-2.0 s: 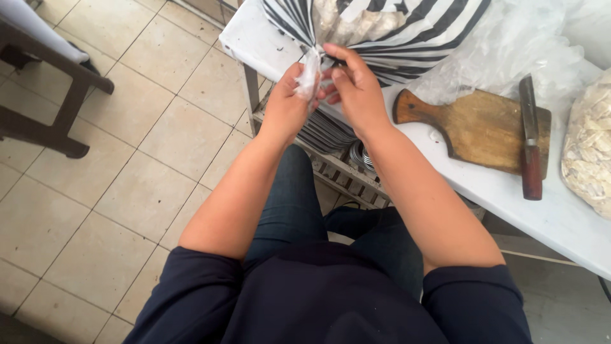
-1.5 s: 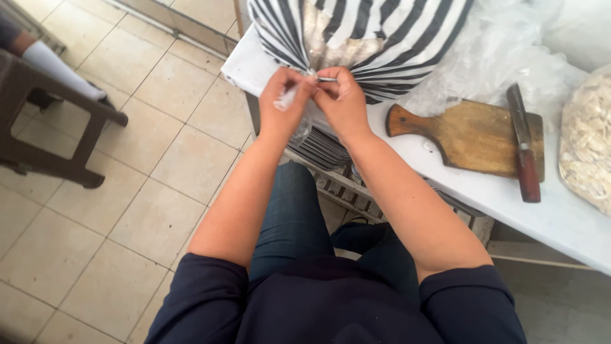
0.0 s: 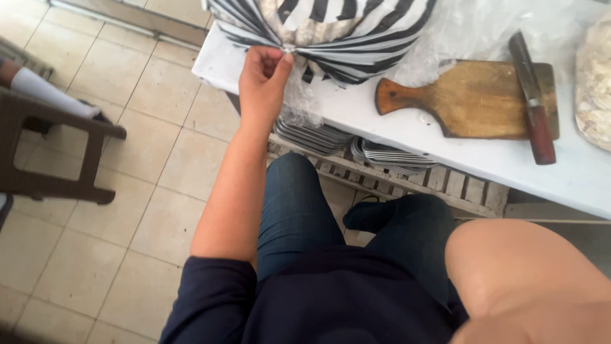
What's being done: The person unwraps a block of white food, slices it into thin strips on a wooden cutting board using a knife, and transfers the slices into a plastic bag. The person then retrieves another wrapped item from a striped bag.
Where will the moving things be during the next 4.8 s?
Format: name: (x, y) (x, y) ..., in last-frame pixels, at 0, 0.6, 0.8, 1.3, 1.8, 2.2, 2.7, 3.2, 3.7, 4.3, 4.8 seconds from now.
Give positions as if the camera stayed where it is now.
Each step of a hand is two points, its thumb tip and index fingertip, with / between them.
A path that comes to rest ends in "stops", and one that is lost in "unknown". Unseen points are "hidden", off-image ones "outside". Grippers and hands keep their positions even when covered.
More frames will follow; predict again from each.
black-and-white striped plastic bag: (320, 19) outside outside outside outside outside outside outside stops
clear plastic tie strip: (298, 91) (281, 109) (295, 98) (284, 109) (287, 104) (298, 45) (296, 48) (279, 63) (277, 51) (274, 55) (275, 63)
left hand: (288, 64)/(279, 65) (274, 74)/(265, 76) (288, 60)/(277, 65) (268, 72)/(267, 66) (272, 79)/(266, 68) (263, 79)/(270, 70) (268, 77)/(269, 68) (265, 77)/(266, 68) (263, 78)/(268, 68) stops
right hand: (393, 175)/(393, 166) (403, 142)/(403, 131) (381, 169)/(379, 158) (380, 211)/(376, 189) (293, 86)/(291, 87) (315, 56)/(304, 42) (295, 87)/(289, 66) (299, 82)/(299, 76) (279, 78)/(280, 70) (284, 78)/(289, 73) (287, 81)/(288, 70)

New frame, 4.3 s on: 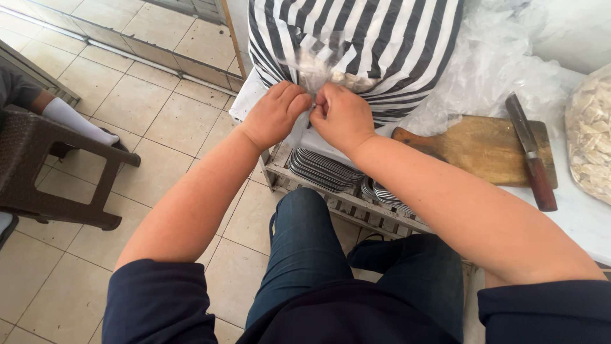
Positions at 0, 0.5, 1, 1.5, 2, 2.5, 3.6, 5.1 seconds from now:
black-and-white striped plastic bag: (355, 40) (354, 42) (351, 38) (348, 34) (346, 34) (351, 42) (359, 42) (379, 40)
clear plastic tie strip: (311, 88) (311, 95) (314, 93) (314, 95) (319, 115) (312, 151) (361, 197) (490, 188)
left hand: (301, 111)/(308, 101) (300, 112)/(308, 101) (298, 112)/(307, 103) (291, 111)/(304, 106) (269, 130)/(280, 126) (285, 148)/(279, 130) (392, 189)/(393, 181) (497, 200)/(489, 197)
right hand: (317, 108)/(322, 104) (320, 111)/(322, 102) (321, 106)/(323, 101) (320, 106)/(326, 102) (340, 109)/(341, 100) (340, 141)/(338, 130) (408, 186)/(405, 170) (480, 205)/(491, 212)

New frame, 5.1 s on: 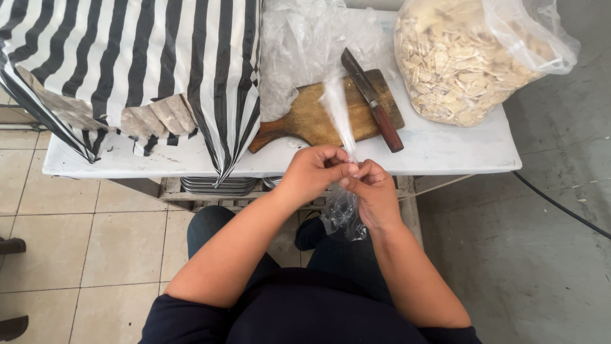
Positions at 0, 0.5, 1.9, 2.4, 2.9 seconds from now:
clear plastic tie strip: (347, 158) (354, 166) (344, 166) (342, 165) (349, 174)
left hand: (354, 169)/(349, 168) (333, 144)/(338, 138) (347, 158)/(338, 177) (330, 149)/(327, 147) (327, 164)/(331, 170)
right hand: (348, 177)/(359, 178) (384, 163)/(388, 166) (349, 179)/(356, 175) (348, 189)/(359, 179) (389, 158)/(392, 153)

